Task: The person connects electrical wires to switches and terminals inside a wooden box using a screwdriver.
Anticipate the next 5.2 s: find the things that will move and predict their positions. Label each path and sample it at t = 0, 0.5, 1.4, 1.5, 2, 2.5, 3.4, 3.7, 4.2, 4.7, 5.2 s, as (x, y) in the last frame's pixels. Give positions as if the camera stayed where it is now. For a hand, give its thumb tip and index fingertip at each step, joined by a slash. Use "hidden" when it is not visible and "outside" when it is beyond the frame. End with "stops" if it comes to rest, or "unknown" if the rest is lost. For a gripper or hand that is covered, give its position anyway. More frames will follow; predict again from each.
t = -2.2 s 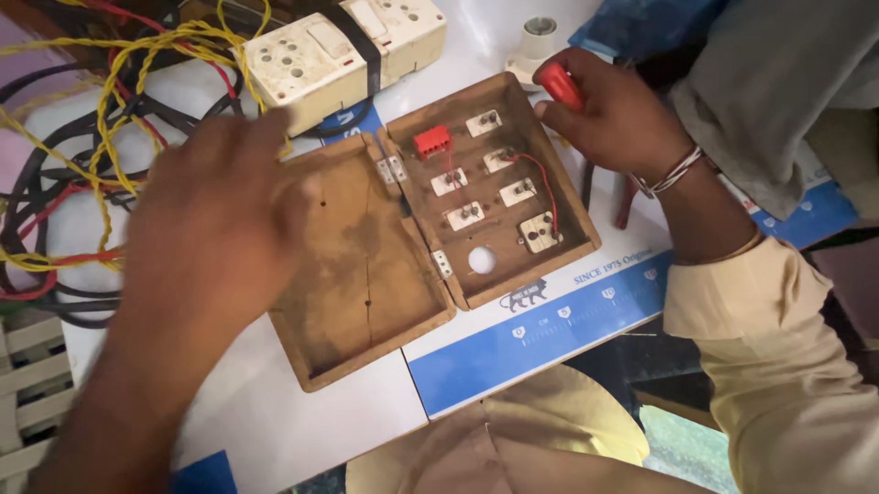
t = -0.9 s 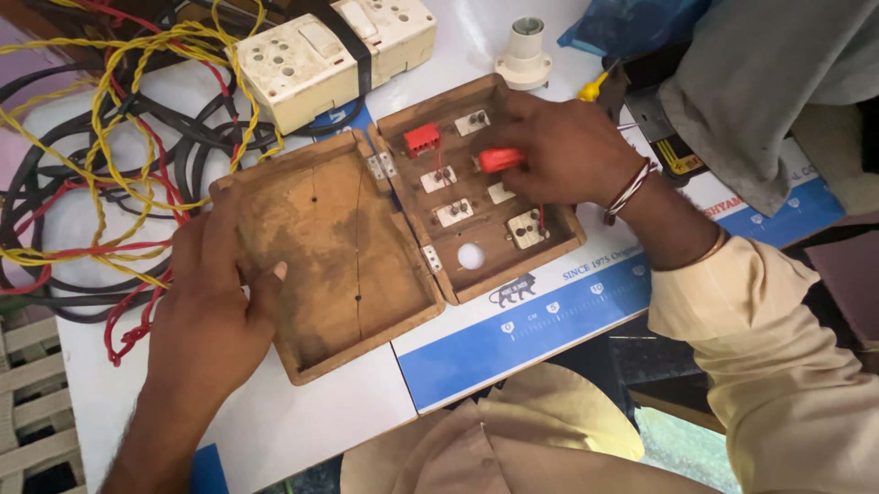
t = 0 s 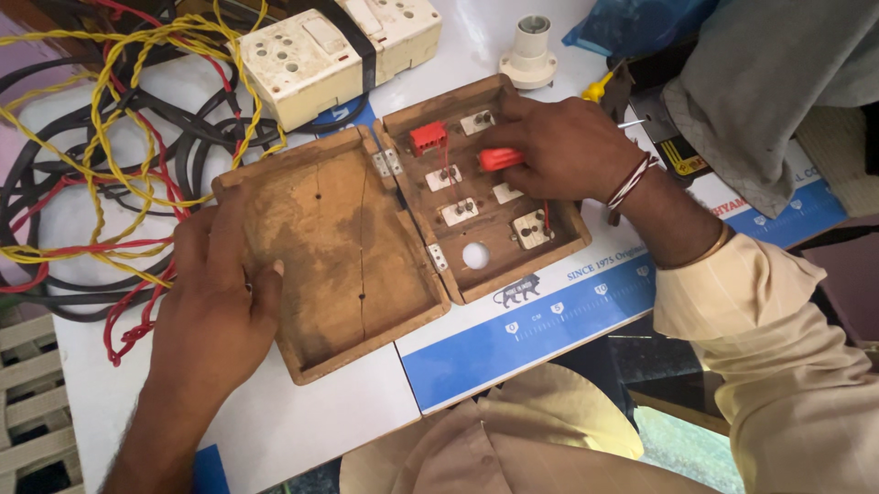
red screwdriver handle: (504, 158) (527, 115) (589, 9) (595, 12) (583, 14) (589, 13) (592, 10) stops
left hand: (275, 272)/(232, 187) (274, 273)/(226, 189) (430, 204)/(440, 152) (465, 186)/(468, 130) (482, 175)/(475, 144) (485, 101)/(502, 81) (490, 131)/(500, 90) (479, 131)/(499, 112) (478, 135)/(498, 125) (493, 168)/(523, 165) (519, 209)/(535, 197)
right hand: (508, 175)/(484, 143) (512, 137)/(511, 109) outside outside outside outside outside outside outside outside outside

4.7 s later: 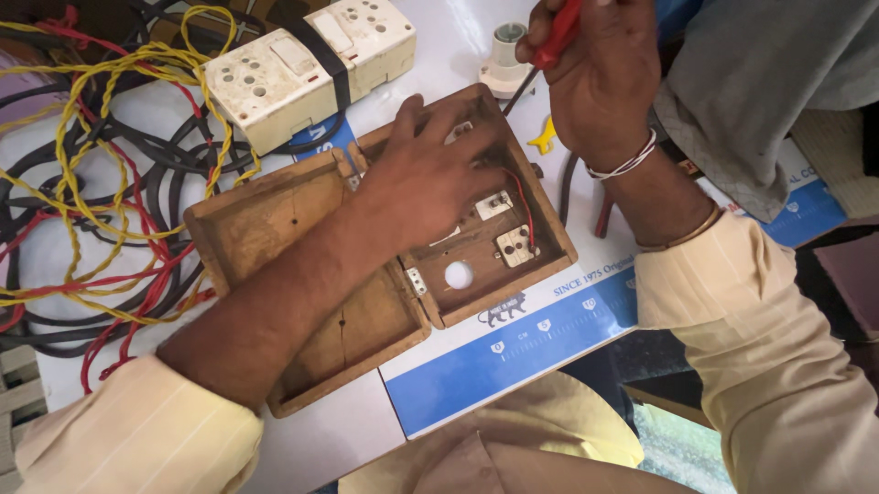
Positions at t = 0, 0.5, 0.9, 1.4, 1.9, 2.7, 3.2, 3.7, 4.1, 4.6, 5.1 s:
left hand: (467, 189)/(498, 184) (494, 231)/(511, 217) (495, 231)/(502, 231) (490, 231)/(499, 226) (495, 228)/(512, 219) (518, 225)/(525, 221) (522, 228)/(521, 217) (521, 232)/(511, 228) (526, 229)/(522, 224) (500, 257)/(515, 245) (498, 253)/(515, 242)
right hand: outside/(578, 6) outside/(578, 0) outside/(575, 3) (603, 0)/(572, 7) outside/(569, 7) (600, 2)/(566, 9) (601, 8)/(567, 15) stops

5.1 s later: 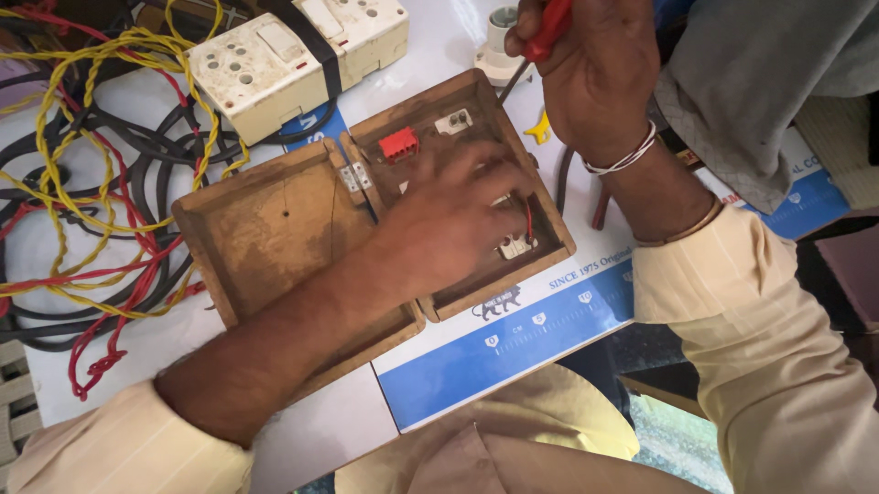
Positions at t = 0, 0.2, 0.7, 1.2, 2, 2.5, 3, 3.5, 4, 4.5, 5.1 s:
hinged wooden switch box: (385, 240) (385, 240) (385, 240) (385, 240) (385, 240) (385, 240) (385, 240) (385, 240) (379, 235) (385, 232) (341, 181)
red screwdriver handle: (549, 29) (549, 29) (548, 31) (545, 42) (437, 160) (486, 94) (467, 114) (460, 130) (501, 80) (493, 79) (459, 23)
metal screwdriver shaft: (512, 82) (511, 81) (510, 83) (506, 98) (348, 89) (364, 96) (336, 141) (343, 151) (284, 157) (244, 169) (170, 127)
left hand: (497, 247)/(514, 235) (499, 243)/(510, 237) (492, 244)/(507, 234) (474, 160)/(464, 116) (366, 89)/(398, 103) (354, 122)/(377, 88) (361, 148)/(371, 125) (366, 148)/(369, 150) (328, 154)/(320, 136) (272, 165)/(277, 154) (195, 116)/(200, 94)
right hand: outside outside/(561, 3) outside/(561, 6) outside/(557, 13) (441, 174)/(413, 145) (490, 116)/(473, 75) (477, 127)/(463, 95) (483, 126)/(462, 111) (494, 102)/(504, 67) (486, 110)/(482, 47) (439, 35)/(453, 18)

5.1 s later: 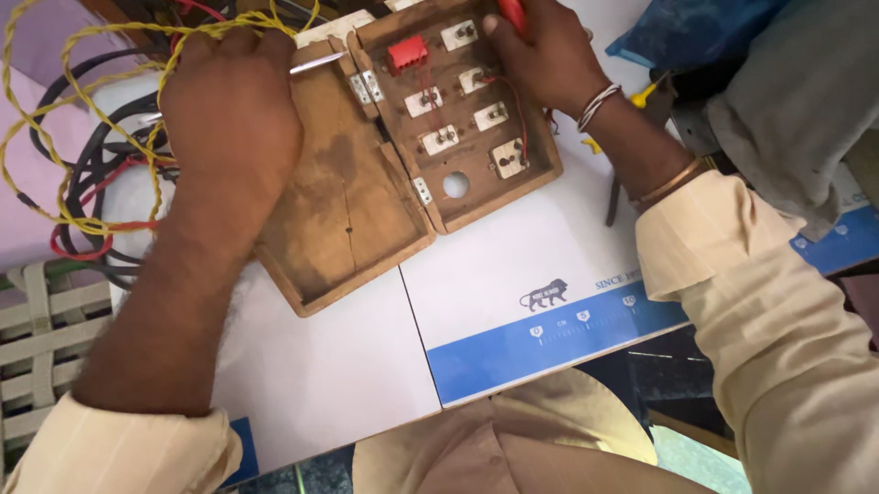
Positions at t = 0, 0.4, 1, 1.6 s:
red screwdriver handle: (512, 14) (527, 10) (551, 25) (627, 179)
metal screwdriver shaft: (244, 86) (234, 96) (232, 100) (228, 100)
left hand: (267, 78)/(273, 59) (265, 85)/(263, 58) (257, 87)/(255, 65) (249, 87)/(249, 65)
right hand: (492, 24)/(507, 11) (502, 4)/(514, 13) (542, 54)/(550, 43) (628, 190)/(596, 180)

